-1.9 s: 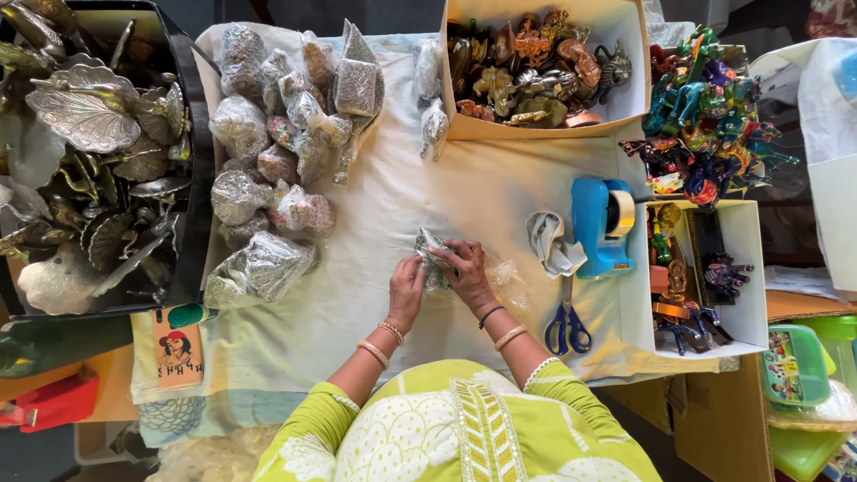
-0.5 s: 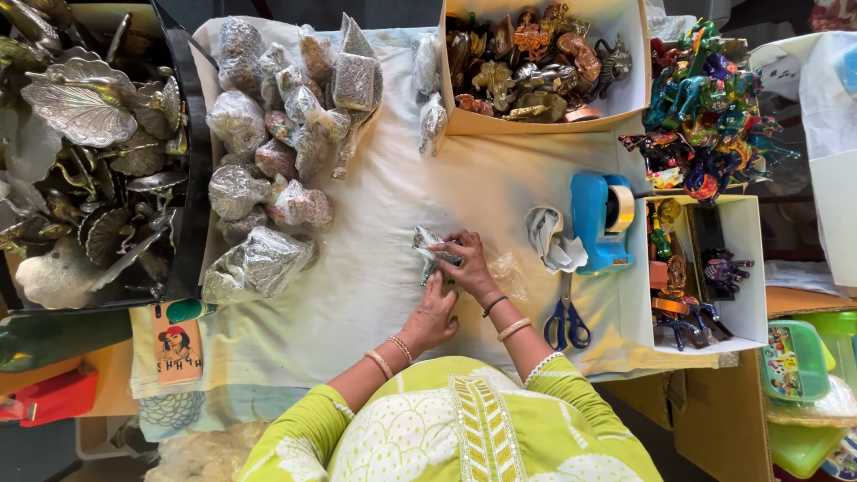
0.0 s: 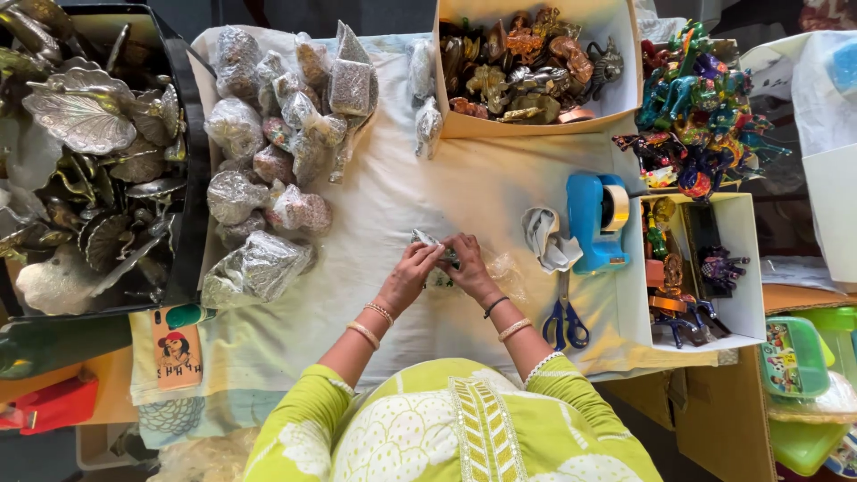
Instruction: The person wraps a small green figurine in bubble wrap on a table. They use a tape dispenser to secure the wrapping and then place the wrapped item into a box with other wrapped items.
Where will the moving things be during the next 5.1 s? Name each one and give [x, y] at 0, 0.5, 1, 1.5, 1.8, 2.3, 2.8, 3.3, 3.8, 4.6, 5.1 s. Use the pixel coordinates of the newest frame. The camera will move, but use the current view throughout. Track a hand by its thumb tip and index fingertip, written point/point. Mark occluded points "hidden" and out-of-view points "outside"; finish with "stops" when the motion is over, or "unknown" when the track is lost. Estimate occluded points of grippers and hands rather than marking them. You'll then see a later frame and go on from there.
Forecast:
green figurine in bubble wrap: [434, 257] [444, 256] [447, 249] [450, 248] [447, 246] [455, 248] stops
left hand: [423, 269]/[443, 245] [431, 267]/[441, 261] [438, 262]/[437, 259] [439, 261]/[442, 255] [439, 260]/[443, 254] [441, 258]/[460, 246] stops
right hand: [439, 263]/[442, 245] [452, 277]/[469, 252] [464, 251]/[467, 243] [474, 254]/[478, 246] [455, 246]/[457, 241] [471, 268]/[469, 259] [456, 282]/[450, 276] [449, 293]/[453, 275] [444, 296]/[455, 272] [456, 293]/[456, 291] [458, 288]/[461, 285]

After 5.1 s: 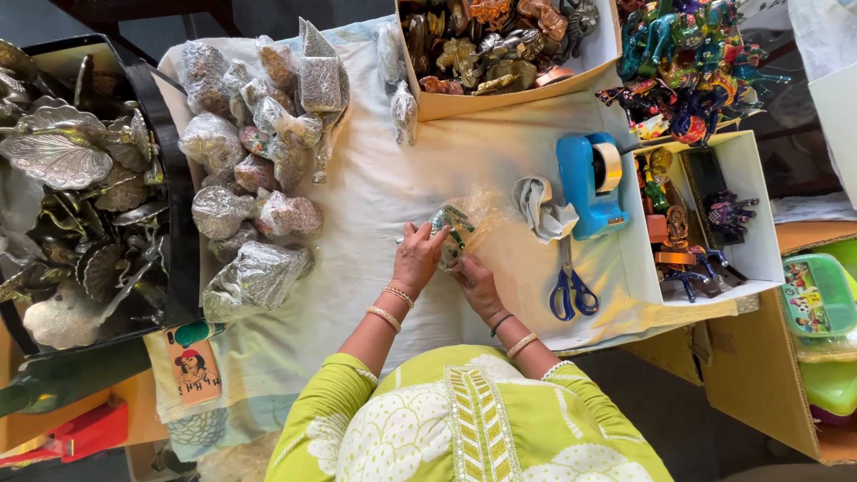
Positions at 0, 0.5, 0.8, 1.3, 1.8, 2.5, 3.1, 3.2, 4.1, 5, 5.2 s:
green figurine in bubble wrap: [450, 232] [450, 229] [450, 229] [451, 228] [450, 225] [444, 225] [437, 229] [435, 230] [425, 233] [437, 227] [437, 224]
left hand: [433, 245]/[448, 228] [434, 244]/[448, 227] [434, 244]/[449, 226] [433, 248]/[450, 227] [436, 244]/[449, 227] [432, 245]/[446, 225] [431, 241]/[427, 227] [424, 245]/[422, 229] [439, 269]/[436, 245] [446, 264]/[437, 233] [445, 264]/[435, 233]
right hand: [454, 272]/[456, 269] [454, 261]/[457, 255] [446, 258]/[453, 251] [440, 268]/[458, 252] [442, 267]/[444, 241] [458, 251]/[461, 234] [444, 238]/[432, 229] [444, 239]/[435, 233] [442, 243]/[437, 236] [503, 244]/[501, 226] [604, 212]/[606, 204]

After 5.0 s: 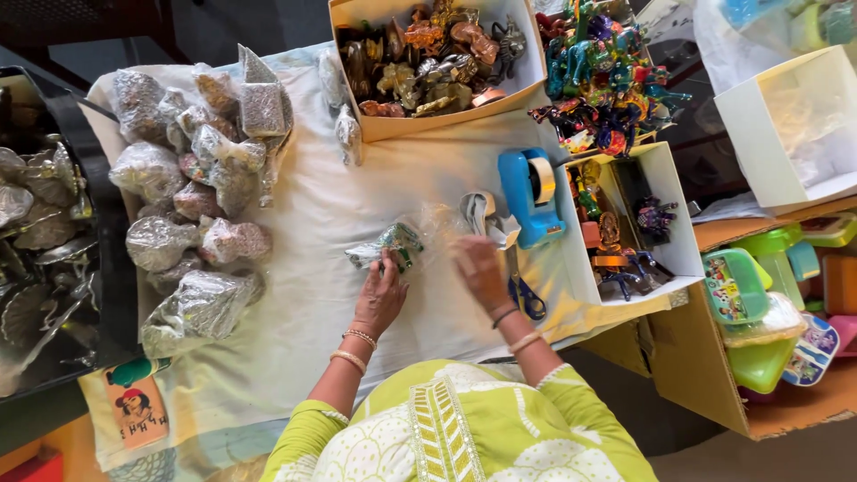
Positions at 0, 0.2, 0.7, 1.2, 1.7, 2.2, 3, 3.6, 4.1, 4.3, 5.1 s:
strip of clear tape: hidden hidden [553, 207] [562, 249] [533, 255] [553, 282] [397, 248] hidden hidden hidden hidden
left hand: [404, 282]/[392, 252] [402, 282]/[390, 252] [397, 281]/[391, 257] [397, 283]/[391, 253] [391, 286]/[385, 267] [389, 285]/[382, 260] [398, 292]/[388, 257] [388, 281]/[389, 265] [385, 262]/[384, 250] stops
right hand: [456, 260]/[453, 243] [548, 223]/[549, 215] [553, 220]/[558, 223] [557, 244]/[563, 241] [539, 249]/[545, 250] [559, 274]/[562, 275] [392, 254]/[395, 254] [392, 257]/[403, 246] [396, 261]/[402, 243] [393, 260]/[397, 243] [406, 265]/[413, 242]

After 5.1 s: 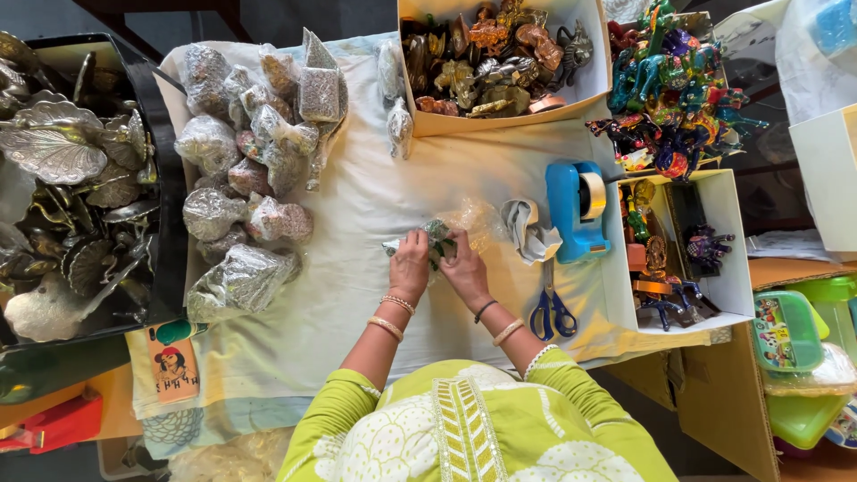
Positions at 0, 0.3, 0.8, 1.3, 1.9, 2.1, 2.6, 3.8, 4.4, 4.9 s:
left hand: [419, 254]/[421, 233] [417, 253]/[418, 230] [417, 259]/[423, 237] [418, 266]/[430, 245] [415, 257]/[436, 240] [418, 257]/[438, 241] [417, 257]/[437, 241] [421, 266]/[438, 240] [426, 271]/[438, 236] [420, 263]/[436, 239]
right hand: [441, 258]/[450, 236] [439, 250]/[432, 234] [432, 244]/[431, 239] [443, 249]/[438, 241] [453, 253]/[451, 243] [452, 281]/[453, 262] [451, 266]/[447, 259] [437, 270]/[434, 261] [431, 267]/[435, 246] [447, 265]/[446, 244]

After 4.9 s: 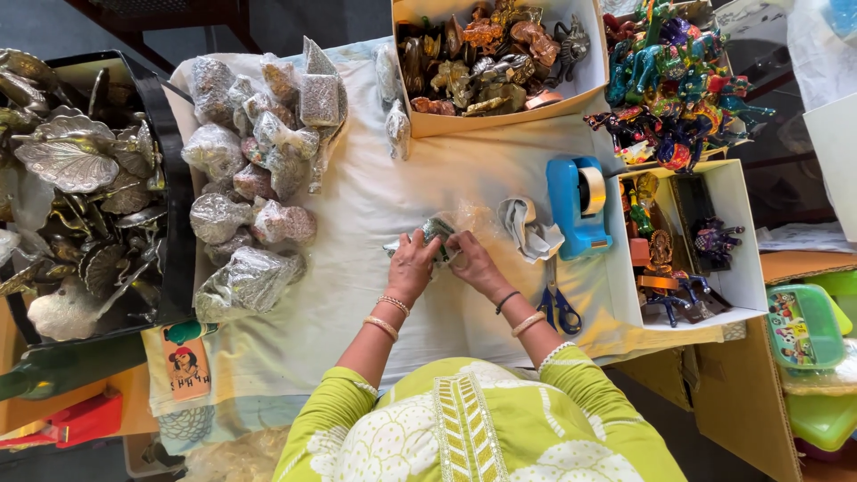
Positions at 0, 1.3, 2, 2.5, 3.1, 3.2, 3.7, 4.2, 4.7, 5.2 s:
right hand: [451, 263]/[449, 243] [464, 235]/[478, 197] [467, 237]/[457, 225] [456, 220]/[484, 203] [455, 253]/[454, 247] [455, 262]/[450, 254] [446, 274]/[438, 257] [457, 292]/[471, 259] [456, 271]/[459, 254] [467, 262]/[467, 257]

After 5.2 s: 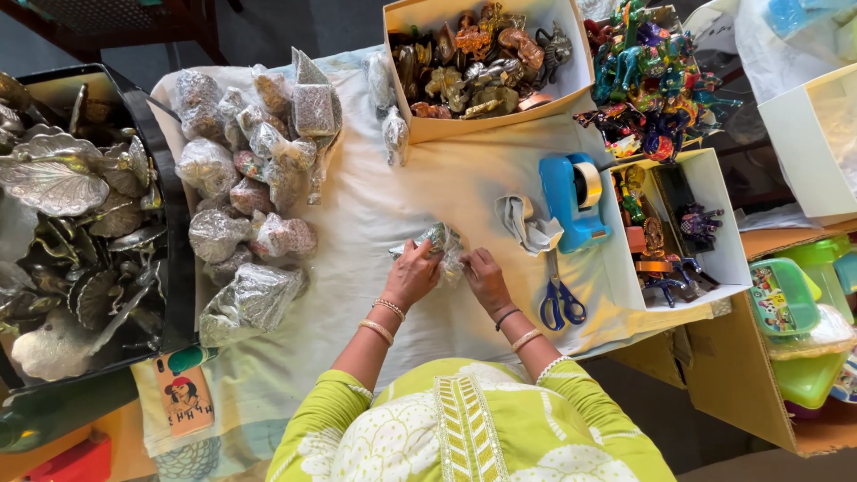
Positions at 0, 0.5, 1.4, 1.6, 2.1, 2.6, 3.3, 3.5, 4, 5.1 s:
left hand: [438, 265]/[443, 255] [434, 270]/[440, 256] [430, 274]/[432, 262] [431, 273]/[433, 262] [427, 278]/[433, 247] [428, 278]/[430, 244] [430, 257]/[420, 223] [430, 254]/[430, 224] [445, 264]/[435, 251] [440, 271]/[442, 252]
right hand: [464, 264]/[463, 259] [445, 268]/[448, 259] [451, 252]/[455, 246] [441, 255]/[448, 245] [451, 274]/[443, 253] [441, 265]/[435, 251] [437, 253]/[443, 237] [441, 254]/[448, 240] [575, 244]/[577, 240] [451, 259]/[453, 246]

